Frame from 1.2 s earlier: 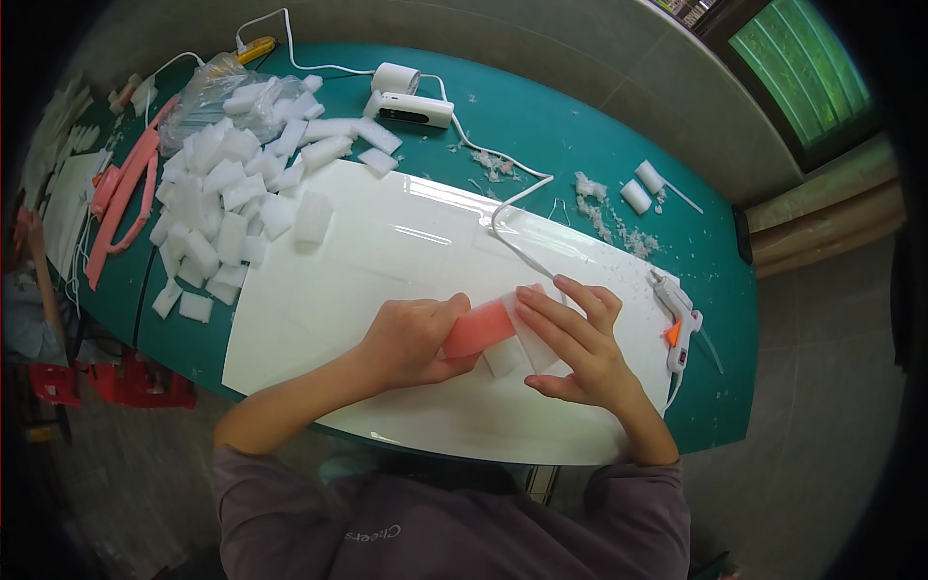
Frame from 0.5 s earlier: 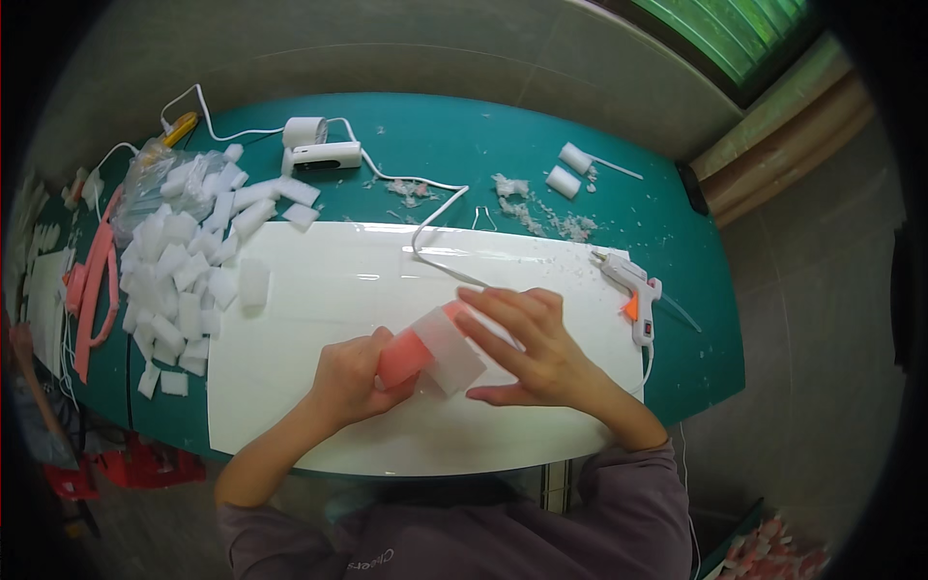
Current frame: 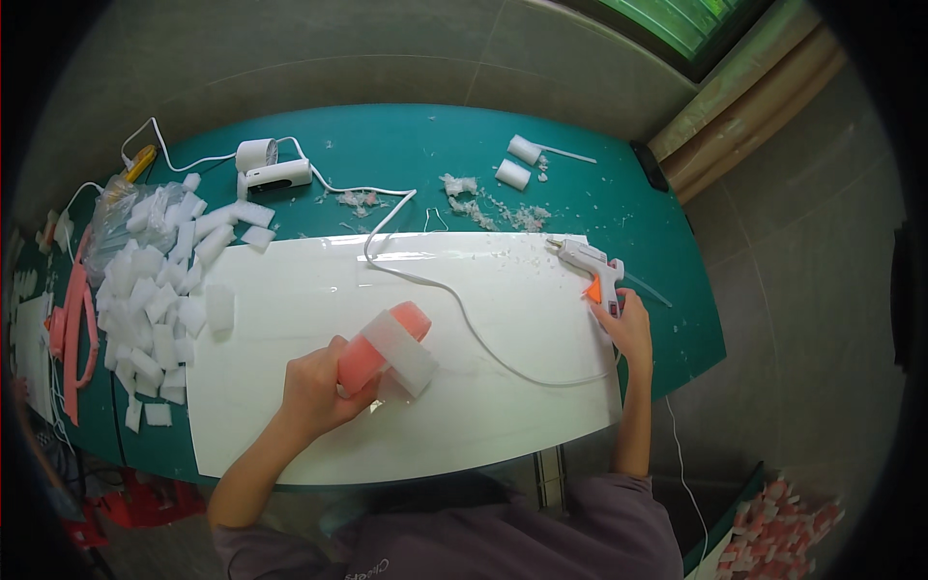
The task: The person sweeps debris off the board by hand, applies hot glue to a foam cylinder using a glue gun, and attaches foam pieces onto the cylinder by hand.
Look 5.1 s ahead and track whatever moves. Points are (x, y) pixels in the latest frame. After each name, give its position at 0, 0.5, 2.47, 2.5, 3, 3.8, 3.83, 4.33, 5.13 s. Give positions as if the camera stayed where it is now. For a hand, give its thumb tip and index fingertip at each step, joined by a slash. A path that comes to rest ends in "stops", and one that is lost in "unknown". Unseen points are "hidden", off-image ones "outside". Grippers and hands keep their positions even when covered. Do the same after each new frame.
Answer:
pink foam cylinder with white foam pieces: (387, 351) (396, 343) (702, 327) stops
left hand: (378, 380)/(352, 359) (381, 380)/(356, 359) (354, 312)/(359, 299) (350, 308)/(359, 292) (454, 450)/(477, 404) (452, 466)/(471, 435) (453, 466)/(472, 436) (453, 529)/(479, 554) (401, 447)/(403, 404)
right hand: (591, 304)/(619, 293) (602, 306)/(621, 291) (632, 263)/(643, 238) (581, 283)/(586, 258) (434, 474)/(411, 452) (443, 391)/(480, 409) (443, 390)/(480, 408) (433, 486)/(454, 521) (463, 298)/(469, 255)

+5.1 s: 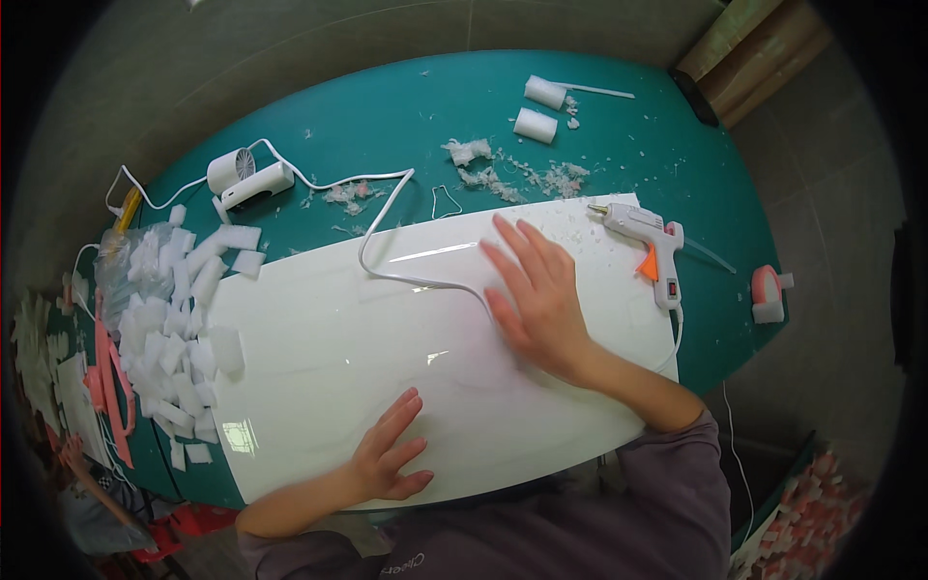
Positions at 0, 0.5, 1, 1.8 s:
left hand: (433, 473)/(427, 439) (436, 459)/(443, 424) stops
right hand: (491, 297)/(492, 245) (493, 283)/(501, 243) (498, 301)/(515, 263) (497, 295)/(524, 253)

